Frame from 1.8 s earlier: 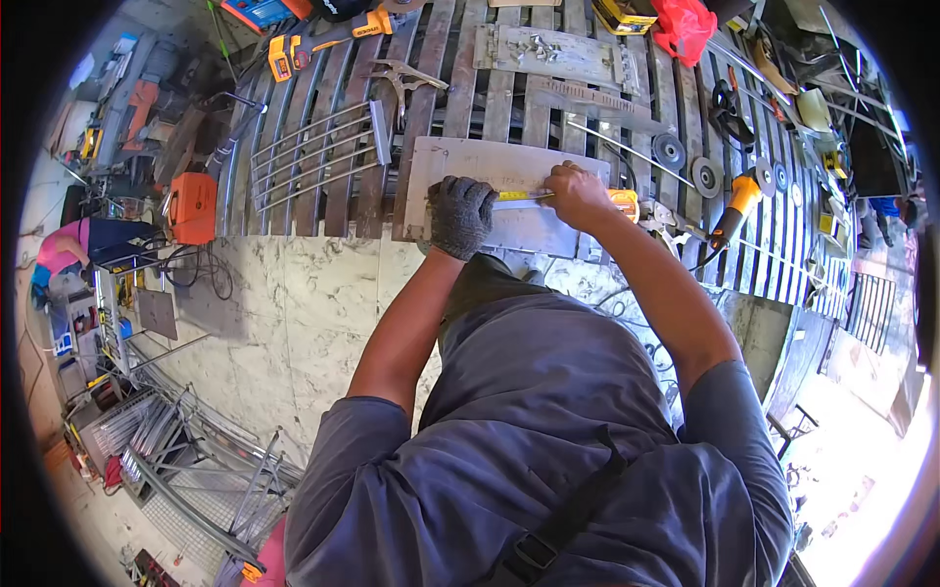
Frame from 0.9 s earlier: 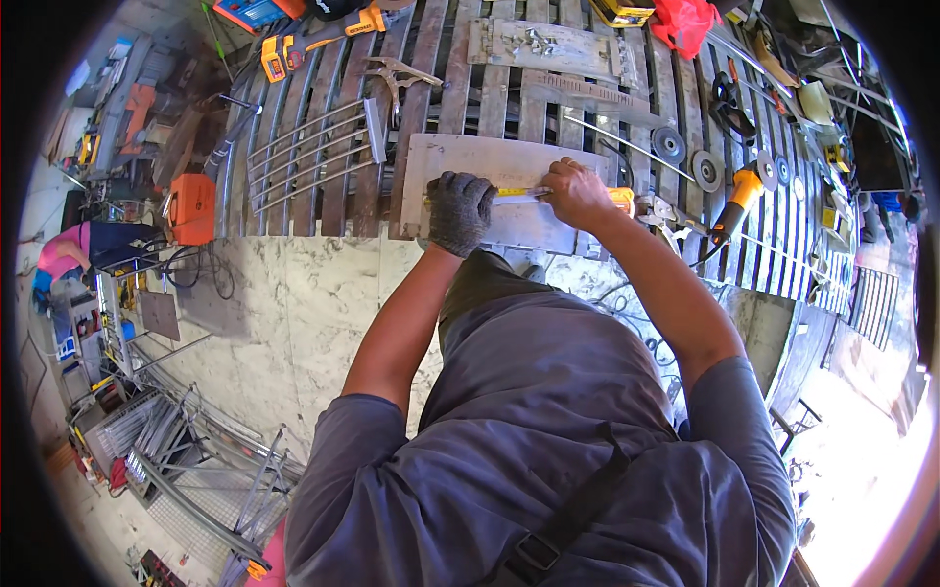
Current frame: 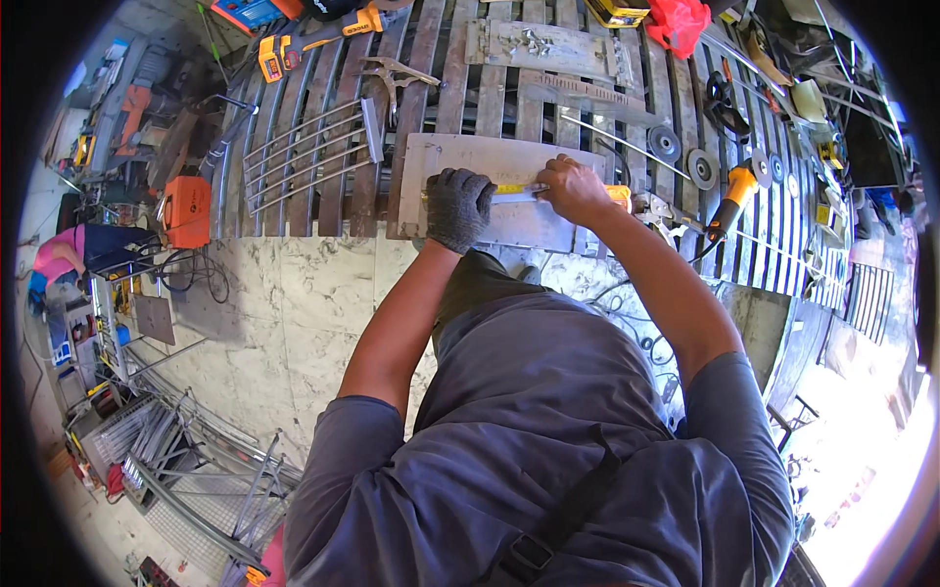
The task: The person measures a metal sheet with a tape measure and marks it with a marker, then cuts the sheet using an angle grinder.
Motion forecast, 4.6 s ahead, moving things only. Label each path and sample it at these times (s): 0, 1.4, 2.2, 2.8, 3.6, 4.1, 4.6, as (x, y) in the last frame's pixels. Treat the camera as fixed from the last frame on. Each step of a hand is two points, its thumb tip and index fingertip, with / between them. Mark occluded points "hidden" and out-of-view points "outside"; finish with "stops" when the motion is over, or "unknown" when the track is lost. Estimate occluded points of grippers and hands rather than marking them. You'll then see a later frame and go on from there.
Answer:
white and red marker pen: hidden (747, 434) (567, 230) (537, 229) stops
right hand: (542, 198)/(542, 185) (742, 414)/(740, 386) (535, 213)/(534, 207) (518, 213)/(527, 211) stops

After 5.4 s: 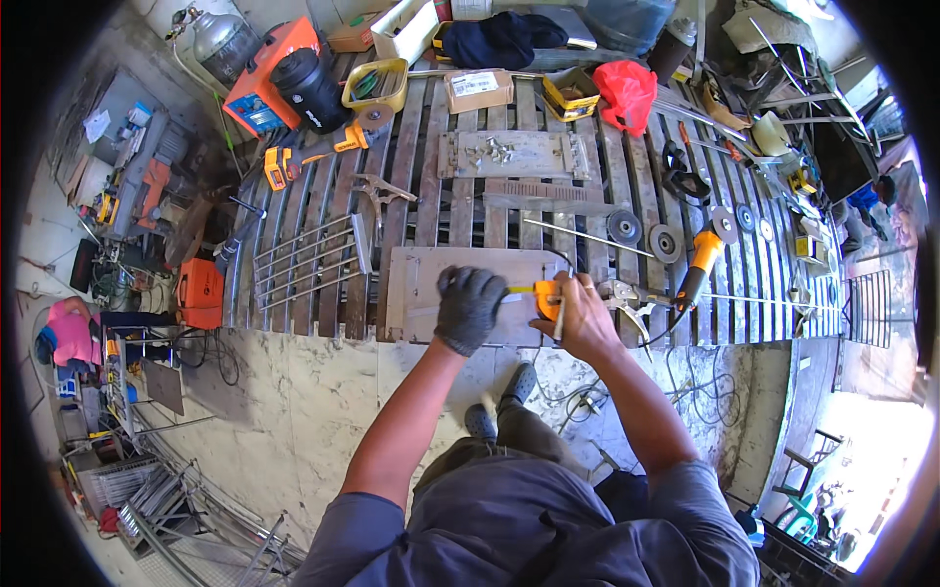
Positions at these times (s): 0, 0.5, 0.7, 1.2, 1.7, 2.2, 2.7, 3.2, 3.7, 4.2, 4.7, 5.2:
orange tape measure: (549, 298) (556, 265) stops
white and red marker pen: (560, 317) (571, 278) (604, 291) (537, 289) (541, 306) (535, 360) (542, 353) (497, 318) (503, 305) (500, 294) (626, 151) (654, 86)
narrow metal angle bar: (511, 298) (511, 298) (511, 298) (511, 298) (511, 298) (511, 298) (511, 298) (511, 298) (494, 289) (477, 280) (457, 106) (402, 12)
folded patterned metal sheet: (543, 197) (543, 197) (543, 197) (543, 197) (543, 197) (547, 195) (547, 152) (409, 277) (433, 311) (425, 311) (437, 238) (451, 249)
left hand: (501, 290)/(500, 282) (564, 504)/(603, 470) (487, 517)/(554, 495) (475, 313)/(484, 297) (503, 311)/(508, 305) (520, 220)/(523, 195) (509, 167)/(503, 162) (389, 269)/(380, 280) (420, 302)/(394, 303) (408, 290)/(392, 298) (397, 253)/(401, 253) (390, 236)/(425, 240)
right hand: (538, 321)/(559, 284) (553, 282)/(571, 248) (583, 272)/(607, 252) (553, 242)/(578, 242) (571, 270)/(589, 282) (548, 344)/(569, 334) (557, 341)/(568, 330) (510, 302)/(522, 291) (514, 295)/(526, 281) (492, 289)/(515, 281) (556, 127)/(588, 119) (539, 66)/(574, 46)

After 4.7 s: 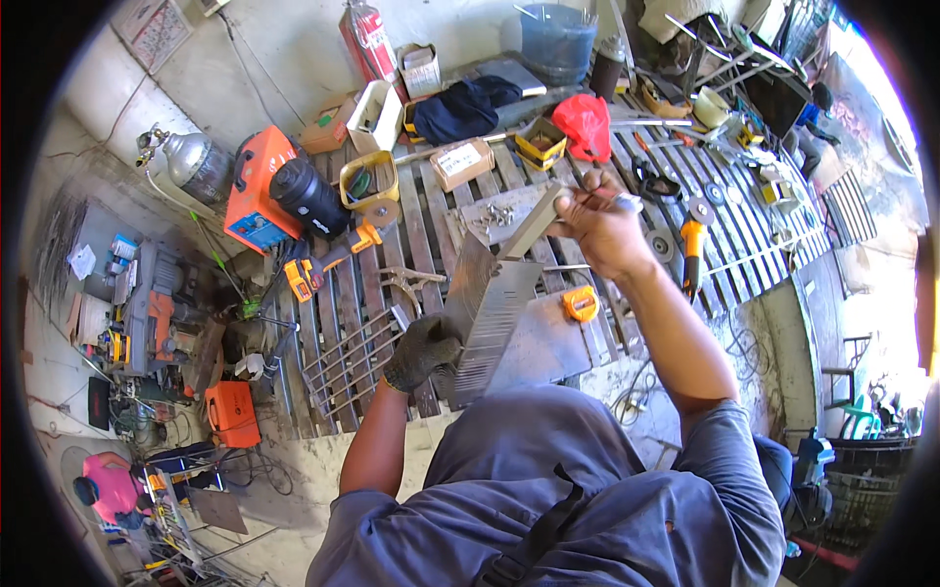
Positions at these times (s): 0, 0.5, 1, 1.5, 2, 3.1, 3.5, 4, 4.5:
white and red marker pen: (617, 201) (639, 164) (630, 246) (650, 310) (653, 330) (692, 305) (697, 308) (703, 301) (706, 288)
narrow metal angle bar: (529, 227) (551, 206) (549, 218) (574, 265) (561, 283) (578, 205) (577, 210) (582, 223) (596, 221)
folded patterned metal sheet: (485, 316) (512, 322) (512, 341) (498, 386) (503, 401) (560, 367) (559, 369) (561, 378) (564, 374)
left hand: (456, 339)/(455, 337) (461, 328)/(481, 321) (479, 370)/(501, 337) (457, 393)/(491, 351) (494, 373)/(509, 325) (527, 323)/(537, 276) (524, 317)/(529, 275) (520, 318)/(533, 280) (536, 323)/(549, 287)
right hand: (560, 199)/(580, 184) (560, 173)/(575, 146) (549, 239)/(591, 217) (567, 270)/(613, 266) (564, 293)/(613, 283) (584, 299)/(652, 241) (592, 279)/(655, 251) (599, 282)/(659, 247) (607, 267)/(663, 245)

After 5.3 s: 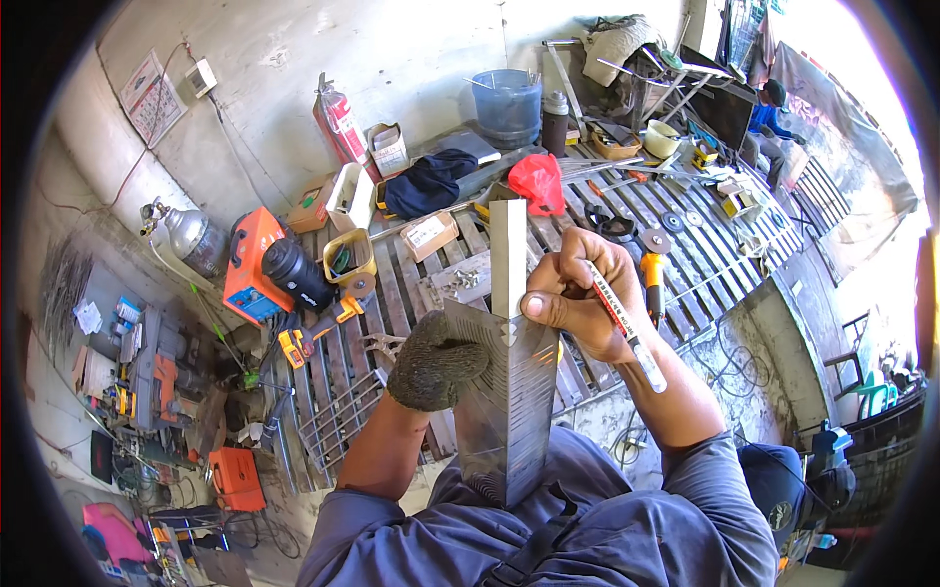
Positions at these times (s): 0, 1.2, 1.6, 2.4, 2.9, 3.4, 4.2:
white and red marker pen: (620, 318) (632, 313) (697, 282) (658, 313) (653, 315) (653, 310) (691, 276)
right hand: (521, 307)/(583, 280) (535, 320)/(588, 286) (666, 235)/(624, 225) (573, 363)/(577, 311) (567, 361)/(573, 313) (572, 358)/(578, 309) (637, 292)/(625, 275)

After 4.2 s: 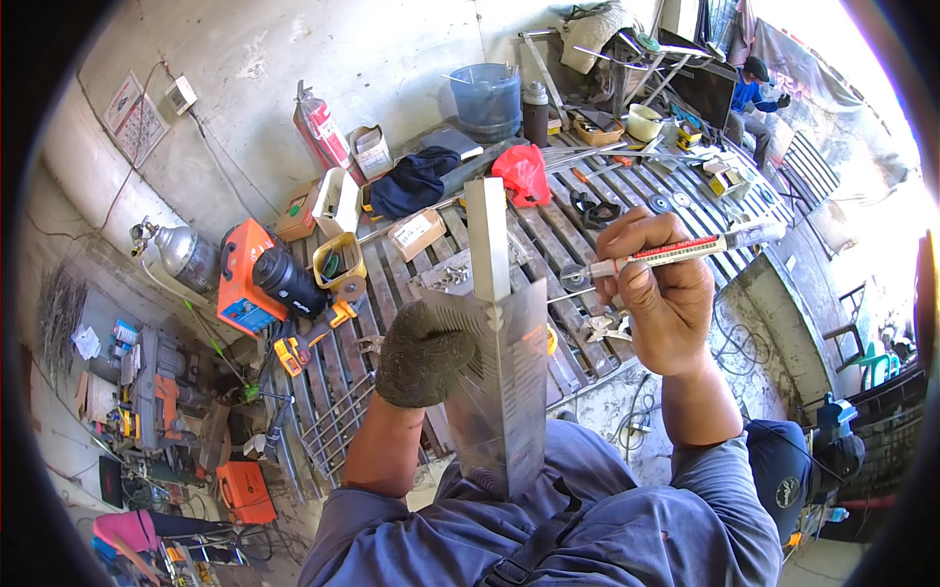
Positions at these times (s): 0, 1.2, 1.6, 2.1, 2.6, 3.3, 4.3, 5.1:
white and red marker pen: (676, 252) (623, 289) (615, 290) (642, 269) (626, 292) (670, 263) (597, 210) (636, 267)
narrow metal angle bar: (489, 249) (486, 207) (489, 208) (485, 208) (495, 211) (475, 211) (495, 230) (571, 292)
folded patterned metal sheet: (496, 384) (480, 344) (481, 345) (479, 344) (484, 349) (473, 350) (490, 374) (430, 340)
left hand: (470, 346)/(475, 310) (471, 311)/(471, 287) (476, 310)/(473, 285) (467, 312)/(460, 288) (480, 312)/(477, 287) (468, 309)/(463, 286) (451, 315)/(466, 297) (357, 316)/(367, 307)
right hand: (620, 272)/(608, 257) (551, 291)/(564, 263) (532, 293)/(540, 271) (563, 276)/(608, 234) (550, 293)/(589, 246) (601, 264)/(646, 222) (513, 202)/(515, 240) (599, 255)/(598, 277)

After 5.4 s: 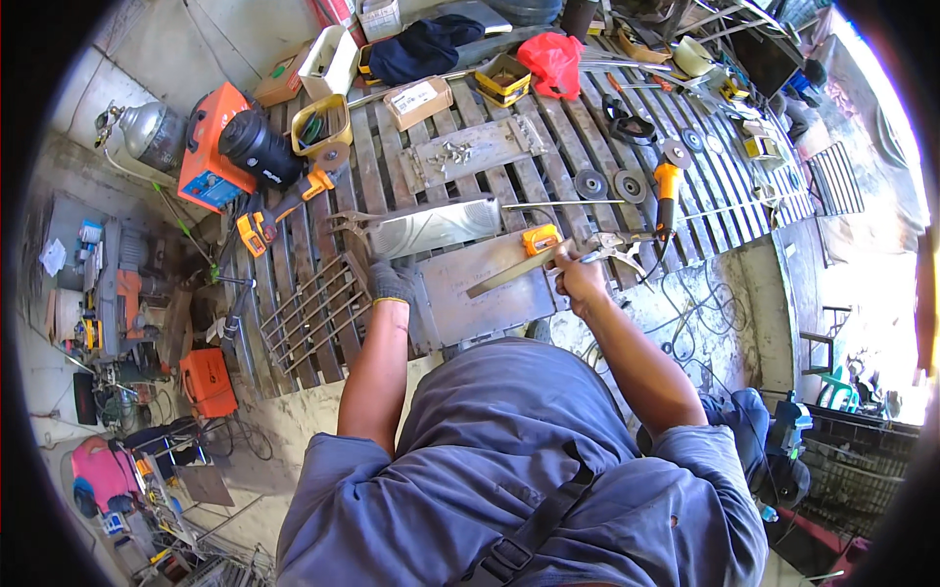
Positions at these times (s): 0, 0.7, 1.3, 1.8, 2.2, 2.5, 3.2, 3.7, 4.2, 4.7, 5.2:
orange tape measure: (540, 239) (540, 239) (540, 239) (540, 239) (538, 242) (522, 243) (545, 244) (572, 272) (583, 266) (527, 273) (478, 307)
white and red marker pen: (585, 258) (512, 307) (544, 266) (523, 301) (495, 299) (493, 297) (488, 291) (488, 291) (488, 291) hidden hidden
narrow metal angle bar: (517, 270) (483, 264) (483, 264) (483, 264) (483, 264) (478, 246) (460, 189) (349, 198) (377, 228) (447, 312) (367, 245)
left hand: (369, 250)/(375, 240) (504, 313)/(499, 284) (476, 309)/(473, 292) (490, 320)/(486, 303) (479, 311)/(473, 306) (476, 294)/(473, 291) (487, 220)/(481, 238) (364, 214)/(378, 233) (357, 220)/(407, 226) (445, 291)/(465, 270) (381, 234)/(388, 250)
right hand: (555, 243)/(547, 259) (532, 312)/(538, 304) (564, 267)/(548, 256) (516, 305)/(522, 298) (546, 269)/(540, 234) (524, 266)/(510, 231) (522, 261)/(521, 224) (560, 275)/(561, 273) (574, 237)/(585, 249) (511, 232)/(499, 245) (458, 245)/(456, 268)

